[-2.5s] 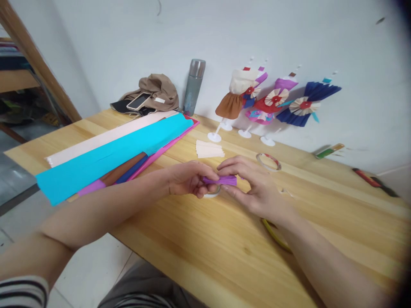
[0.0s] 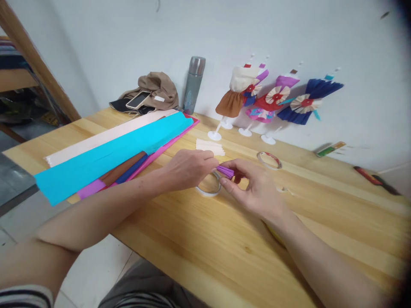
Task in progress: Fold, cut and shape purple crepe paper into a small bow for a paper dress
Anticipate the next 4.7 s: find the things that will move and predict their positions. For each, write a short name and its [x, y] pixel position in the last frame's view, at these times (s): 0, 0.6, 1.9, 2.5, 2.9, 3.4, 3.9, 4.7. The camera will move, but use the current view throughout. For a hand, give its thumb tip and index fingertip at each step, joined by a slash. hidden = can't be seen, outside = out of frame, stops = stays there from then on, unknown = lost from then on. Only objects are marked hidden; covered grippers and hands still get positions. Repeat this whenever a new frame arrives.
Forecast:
folded purple crepe paper strip: [223, 170] [223, 173] [208, 157] [205, 151] [200, 143] [202, 147] [202, 145] [208, 160]
white tape roll: [209, 185] [209, 185] [205, 184] [210, 175] [226, 159] [224, 161] [224, 162] [234, 156]
left hand: [206, 168]/[208, 171] [208, 170]/[214, 172] [205, 161]/[207, 166] [203, 155]/[204, 161] [202, 144]/[205, 149] [204, 150]/[205, 154] [203, 147]/[203, 153] [204, 163]/[201, 173]
right hand: [222, 178]/[219, 173] [224, 173]/[224, 180] [217, 179]/[215, 185] [212, 184]/[211, 188] [225, 170]/[224, 172] [224, 171]/[222, 173] [224, 171]/[222, 174] [226, 176]/[217, 171]

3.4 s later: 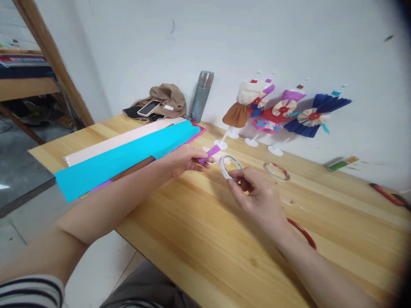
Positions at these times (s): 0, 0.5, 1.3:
folded purple crepe paper strip: [209, 154] [209, 152] [215, 167]
white tape roll: [231, 169] [231, 169] [242, 164]
left hand: [212, 157]/[213, 161] [210, 154]/[210, 160] [211, 170]/[207, 179]

